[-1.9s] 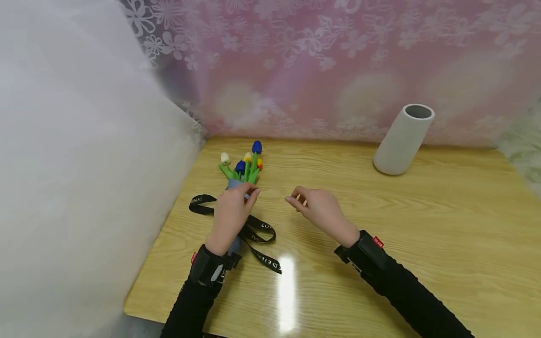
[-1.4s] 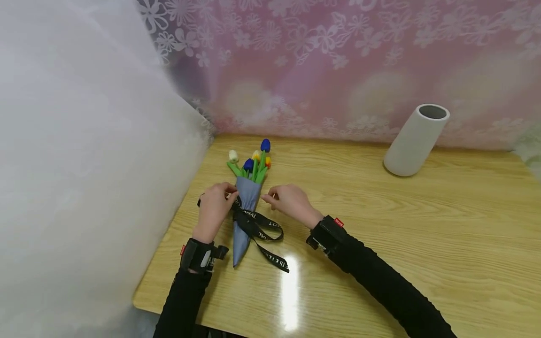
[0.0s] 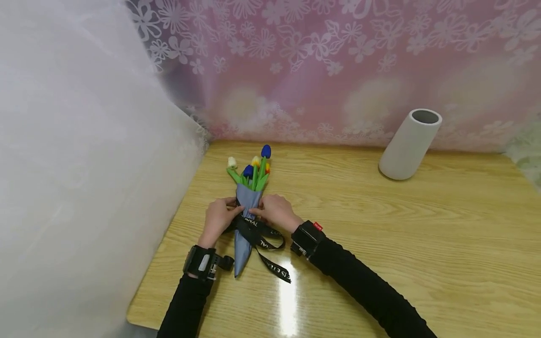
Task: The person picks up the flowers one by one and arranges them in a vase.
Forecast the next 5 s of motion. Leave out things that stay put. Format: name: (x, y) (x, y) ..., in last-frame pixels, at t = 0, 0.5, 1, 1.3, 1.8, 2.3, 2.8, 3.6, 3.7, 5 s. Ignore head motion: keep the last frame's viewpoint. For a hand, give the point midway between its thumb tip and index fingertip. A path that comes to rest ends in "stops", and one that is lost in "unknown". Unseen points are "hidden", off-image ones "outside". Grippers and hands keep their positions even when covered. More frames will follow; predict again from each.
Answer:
tulip bouquet in blue wrapping: (248, 200) (259, 201) (279, 200) (290, 200) (312, 202) (325, 200) stops
black ribbon with white lettering: (244, 224) (255, 224) (275, 223) (287, 223) (309, 224) (323, 223) stops
left hand: (244, 202) (257, 202) (275, 202) (287, 202) (308, 203) (321, 202) (312, 189) (324, 205) stops
right hand: (259, 217) (269, 218) (290, 218) (301, 218) (323, 218) (336, 215) (349, 206) (343, 245) (342, 243) (348, 236)

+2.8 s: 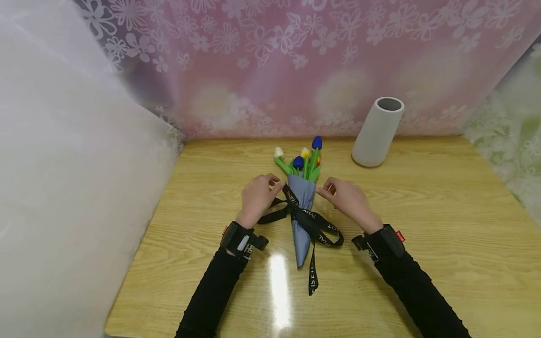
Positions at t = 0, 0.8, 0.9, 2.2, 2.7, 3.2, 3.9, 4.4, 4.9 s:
tulip bouquet in blue wrapping: (302, 192) (302, 192) (302, 192) (302, 192) (299, 188) (296, 186) (291, 183) stops
black ribbon with white lettering: (299, 213) (299, 214) (299, 214) (298, 212) (297, 208) (293, 205) (289, 200) stops
left hand: (287, 183) (299, 198) (300, 200) (297, 200) (287, 195) (281, 193) (271, 190) (265, 190) (270, 200)
right hand: (323, 196) (319, 235) (317, 233) (323, 226) (328, 223) (335, 220) (357, 208) (378, 202) (367, 198)

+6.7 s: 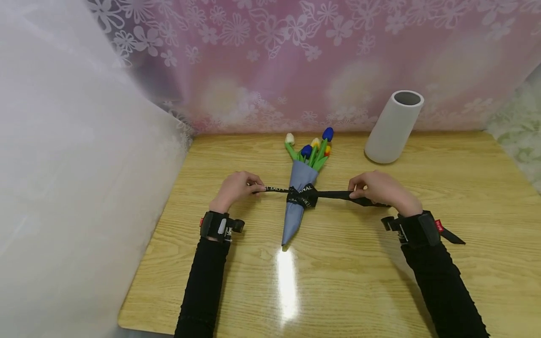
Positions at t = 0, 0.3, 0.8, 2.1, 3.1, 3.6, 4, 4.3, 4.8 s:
left hand: (269, 189) (262, 188) (252, 187) (288, 191) (258, 183) (245, 178) (281, 179) (299, 194) (302, 198)
right hand: (351, 196) (357, 194) (362, 195) (335, 203) (346, 200) (360, 193) (339, 186) (312, 193) (307, 198)

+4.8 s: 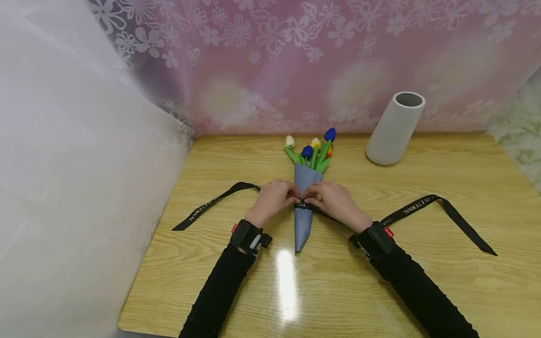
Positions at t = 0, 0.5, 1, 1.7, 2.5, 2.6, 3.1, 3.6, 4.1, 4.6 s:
left hand: (303, 199) (290, 199) (308, 190) (305, 190) (288, 177) (293, 179) (300, 189) (300, 195) (260, 187) (302, 189)
right hand: (308, 200) (327, 198) (315, 197) (314, 197) (328, 185) (319, 185) (318, 195) (325, 196) (346, 186) (312, 196)

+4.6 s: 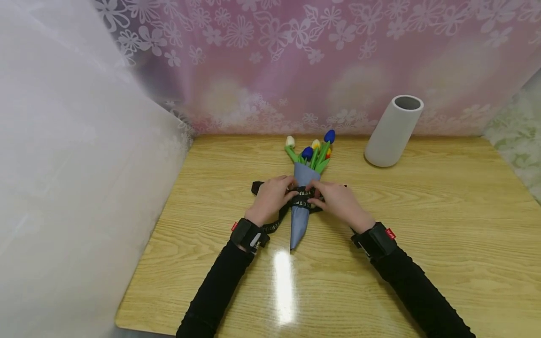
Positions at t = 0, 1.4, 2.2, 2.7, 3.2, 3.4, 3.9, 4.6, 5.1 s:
left hand: (302, 189) (256, 178) (292, 196) (224, 197) (281, 179) (308, 193) (313, 208) (313, 194) (291, 191)
right hand: (311, 196) (360, 175) (340, 201) (403, 205) (338, 195) (316, 202) (313, 209) (315, 194) (331, 197)

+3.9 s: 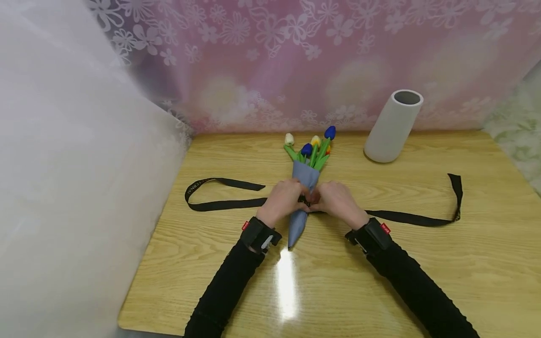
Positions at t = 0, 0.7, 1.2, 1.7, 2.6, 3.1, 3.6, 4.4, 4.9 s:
black ribbon with white lettering: (303, 200) (310, 196) (300, 190) (308, 187) (301, 191) (298, 191) (294, 195) (278, 196) (292, 192)
left hand: (313, 206) (312, 192) (290, 188) (310, 183) (310, 175) (234, 142) (199, 149) (276, 200) (280, 186)
right hand: (313, 206) (314, 191) (331, 194) (322, 188) (328, 180) (341, 174) (295, 193) (278, 195) (296, 192)

